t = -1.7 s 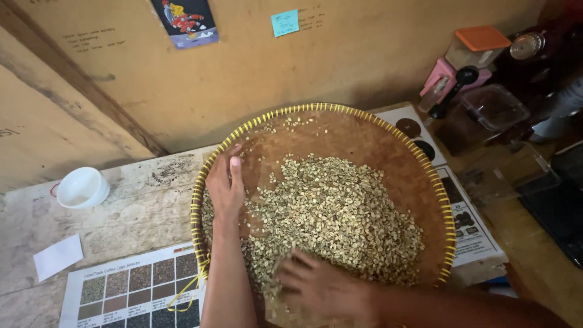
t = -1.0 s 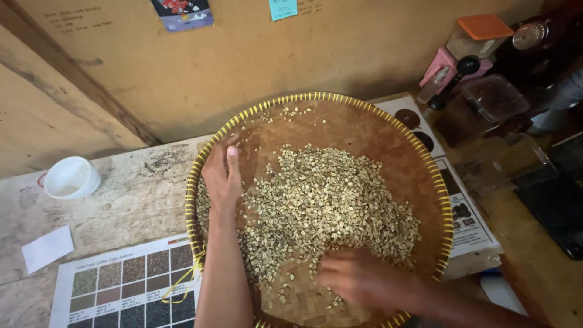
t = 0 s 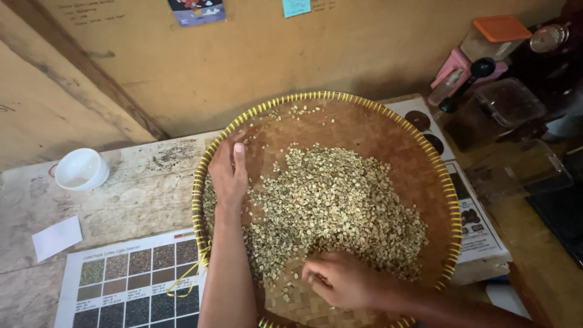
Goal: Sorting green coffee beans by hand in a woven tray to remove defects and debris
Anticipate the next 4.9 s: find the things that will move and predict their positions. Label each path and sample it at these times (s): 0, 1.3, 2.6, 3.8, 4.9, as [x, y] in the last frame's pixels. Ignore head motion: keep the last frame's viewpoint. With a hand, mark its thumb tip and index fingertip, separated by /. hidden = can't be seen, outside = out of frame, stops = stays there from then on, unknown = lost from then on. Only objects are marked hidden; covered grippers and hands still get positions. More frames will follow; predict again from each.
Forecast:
pile of green coffee beans: [333, 210] [338, 218] [328, 220] stops
left hand: [238, 147]/[243, 134] [321, 188]/[320, 176] [249, 147]/[253, 140] [253, 146]/[254, 137] [253, 146]/[254, 136]
right hand: [312, 278]/[307, 280] [340, 212]/[334, 199] [313, 199]/[306, 189] [338, 244]/[342, 243] [344, 256]/[324, 259]

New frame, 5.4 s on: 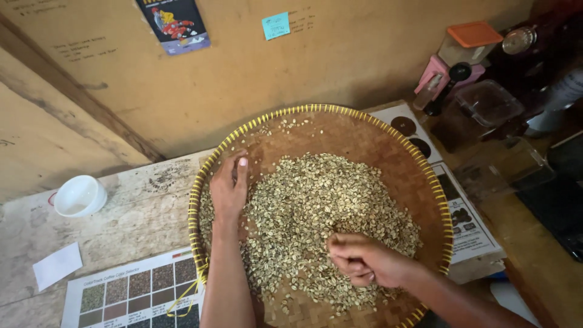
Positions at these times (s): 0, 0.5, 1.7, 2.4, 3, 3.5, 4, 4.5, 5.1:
left hand: [243, 161]/[245, 153] [241, 162]/[243, 153] [243, 160]/[248, 153] [245, 164]/[250, 152] [284, 173]/[284, 162] stops
right hand: [333, 249]/[334, 259] [384, 262]/[380, 264] [303, 234]/[293, 203] [311, 279]/[296, 260] [323, 233]/[313, 227] [304, 240]/[300, 241] [307, 237]/[303, 234] [312, 222]/[311, 225] [329, 193]/[326, 181]

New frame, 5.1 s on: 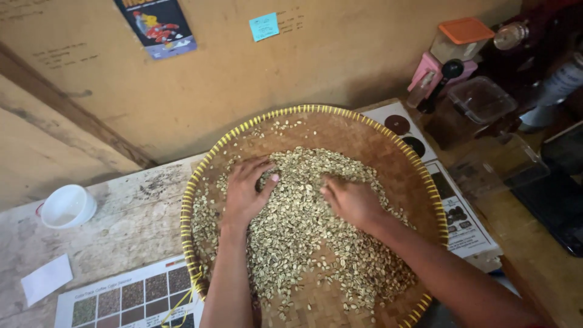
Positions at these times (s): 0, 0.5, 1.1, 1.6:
left hand: [278, 177]/[275, 166] [305, 194]/[300, 173] [287, 181]/[284, 165] [281, 176]/[278, 156]
right hand: [324, 194]/[321, 182] [339, 183]/[333, 176] [341, 178]/[335, 173] [344, 170]/[342, 172]

